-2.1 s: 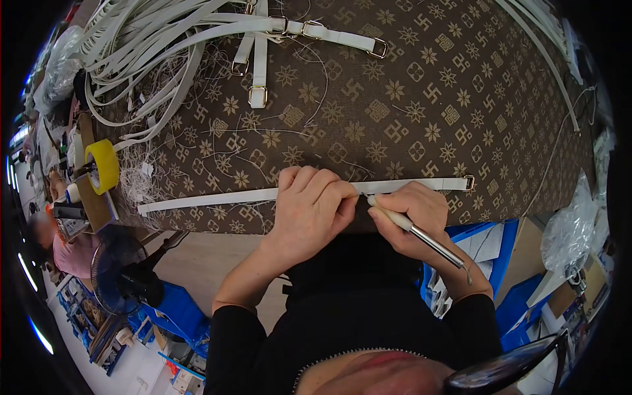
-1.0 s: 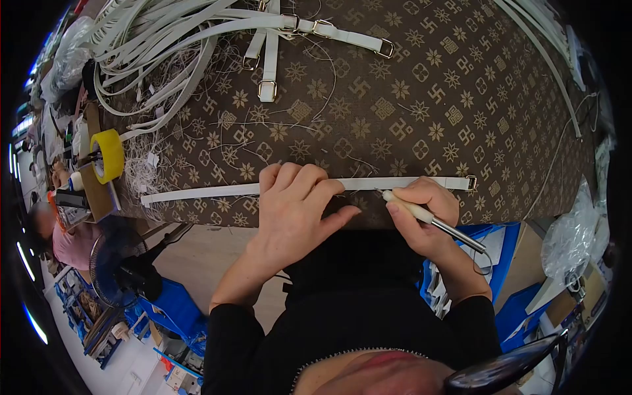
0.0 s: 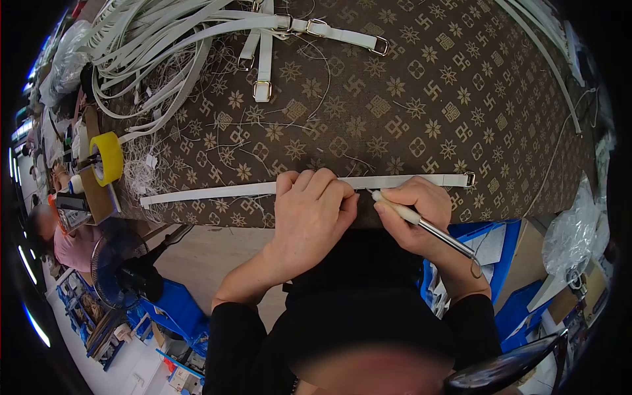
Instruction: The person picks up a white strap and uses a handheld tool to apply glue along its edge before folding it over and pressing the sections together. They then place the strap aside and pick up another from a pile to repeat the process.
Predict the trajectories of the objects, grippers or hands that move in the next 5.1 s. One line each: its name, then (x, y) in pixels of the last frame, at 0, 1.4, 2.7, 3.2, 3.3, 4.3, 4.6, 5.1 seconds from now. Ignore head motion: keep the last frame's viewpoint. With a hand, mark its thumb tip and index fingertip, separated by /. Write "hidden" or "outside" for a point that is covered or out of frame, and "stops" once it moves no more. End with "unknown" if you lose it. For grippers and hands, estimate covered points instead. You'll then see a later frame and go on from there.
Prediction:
white strap with metal buckle: (326, 184) (322, 185) (329, 199) (418, 111) (460, 9) hidden hidden hidden
pen-like metal tool with white tip: (422, 222) (411, 223) (451, 226) (563, 154) (583, 88) (448, 222) (525, 211) (527, 205)
white strap with metal buckle: hidden hidden hidden hidden hidden (241, 187) (301, 179) (375, 180)
left hand: (345, 197)/(345, 196) (346, 196)/(345, 193) (341, 194)/(335, 191) (220, 158)/(222, 126) (250, 45)/(254, 7) (332, 199)/(331, 176) (276, 197)/(268, 174) (274, 192)/(269, 164)
right hand: (376, 204)/(386, 194) (367, 206)/(374, 196) (423, 198)/(428, 170) (559, 100)/(566, 91) unknown

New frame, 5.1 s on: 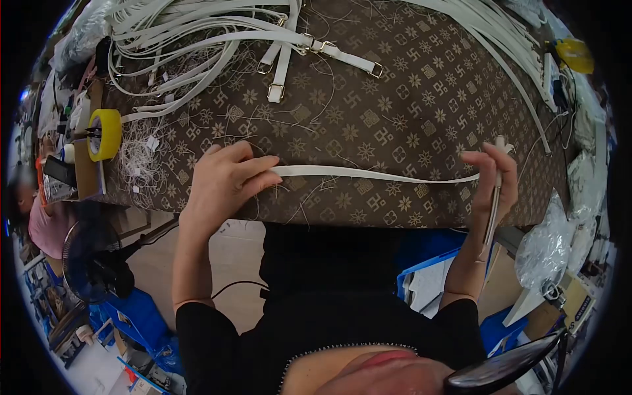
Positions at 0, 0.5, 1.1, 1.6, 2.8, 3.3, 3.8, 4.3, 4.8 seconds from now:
pen-like metal tool with white tip: (495, 197) (411, 192) (415, 189) (415, 188) (416, 186) (417, 185) (418, 183) (418, 211) (419, 209)
white strap with metal buckle: (365, 174) (365, 171) (371, 172) (369, 173) (370, 179) (371, 175) (369, 177) (370, 188) (369, 189)
left hand: (272, 184)/(272, 156) (284, 171)/(278, 154) (345, 181)/(343, 177) (338, 179)/(341, 175) (344, 192)/(348, 192) (319, 201)/(330, 195) (318, 187)/(322, 176) (310, 203)/(322, 199) (325, 198)/(330, 180)
right hand: (484, 158)/(483, 144) (382, 170)/(379, 160) (384, 165)/(382, 155) (384, 166)/(381, 154) (386, 165)/(381, 153) (387, 163)/(381, 152) (389, 161)/(383, 150) (391, 189)/(386, 180) (393, 186)/(389, 176)

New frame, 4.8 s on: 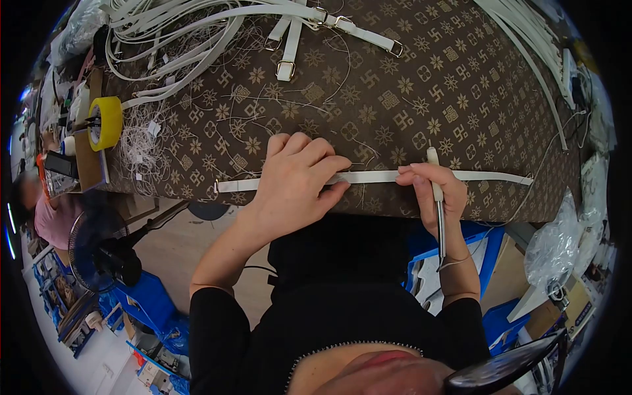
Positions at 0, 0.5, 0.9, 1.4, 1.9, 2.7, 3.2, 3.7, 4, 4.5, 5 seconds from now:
pen-like metal tool with white tip: (439, 201) (436, 200) (440, 197) (444, 196) (409, 215) (403, 211) stops
left hand: (338, 185)/(345, 166) (333, 181)/(337, 170) (337, 174)/(343, 172) (341, 175)/(345, 175) (339, 176)/(344, 173) (340, 176)/(344, 175) (340, 177)/(345, 174) (340, 178)/(345, 175) (317, 169)/(312, 153) (340, 176)/(345, 173) (339, 176)/(346, 173)
right hand: (412, 175)/(409, 164) (411, 175)/(406, 163) (417, 176)/(412, 151) (427, 182)/(421, 143) (372, 199)/(380, 188) (368, 194)/(376, 185) stops

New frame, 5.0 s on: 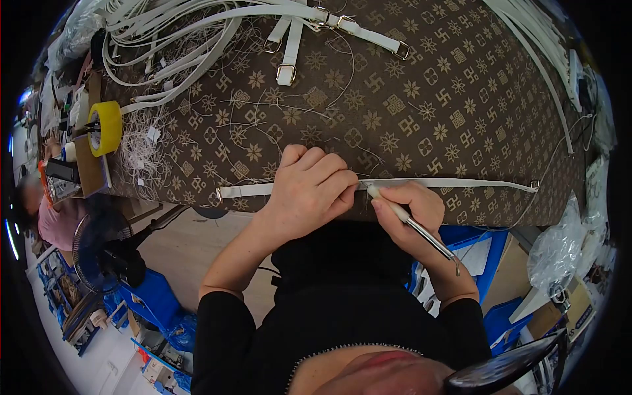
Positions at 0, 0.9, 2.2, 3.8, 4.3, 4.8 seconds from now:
pen-like metal tool with white tip: (410, 220) (408, 220) (412, 223) (397, 222) stops
right hand: (372, 201)/(382, 193) (371, 203)/(380, 193) (373, 204)/(383, 194) (361, 204)/(369, 193) stops

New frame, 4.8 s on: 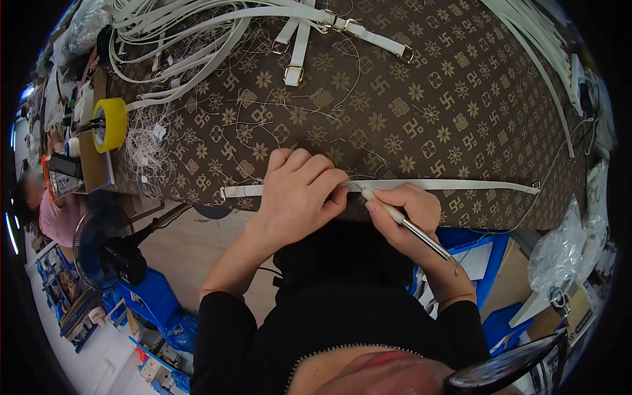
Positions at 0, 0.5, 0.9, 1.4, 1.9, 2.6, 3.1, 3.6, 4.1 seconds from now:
pen-like metal tool with white tip: (405, 222) (400, 221) (399, 222) (399, 222) (399, 223) (432, 215) (434, 199) (437, 198) (407, 217)
white strap with metal buckle: (393, 185) (392, 184) (392, 184) (392, 184) (391, 184) (393, 182) (382, 186) (380, 185) (377, 185)
left hand: (337, 187)/(342, 179) (335, 186)/(340, 186) (336, 186)/(341, 186) (336, 185)/(341, 185) (336, 185)/(341, 186) (331, 195)/(333, 175) (322, 179)/(326, 168) (345, 189)/(349, 184) (334, 189)/(335, 188)
right hand: (367, 205)/(376, 195) (363, 203)/(373, 194) (362, 203)/(372, 193) (362, 204)/(371, 193) (362, 205)/(371, 194) (397, 202)/(398, 190) (397, 183)/(403, 172) (397, 180)/(406, 167) (368, 204)/(376, 195)

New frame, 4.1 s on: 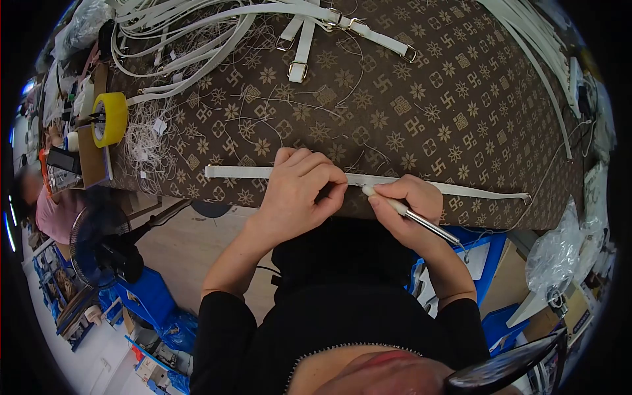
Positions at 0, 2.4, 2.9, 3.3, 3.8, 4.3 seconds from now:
pen-like metal tool with white tip: (409, 213) (404, 213) (421, 212) (426, 212) (519, 233) (516, 217)
white strap with metal buckle: (379, 182) (373, 181) (372, 180) (360, 180) (414, 186) (407, 180)
left hand: (335, 185)/(337, 184) (338, 187)/(337, 186) (224, 135)/(231, 120) (310, 184)/(311, 169) (320, 178)/(322, 166) (290, 168)/(295, 142)
right hand: (370, 200)/(378, 191) (366, 198)/(374, 191) (379, 199)/(388, 190) (387, 198)/(391, 190) (524, 210)/(528, 185) (508, 192)/(515, 182)

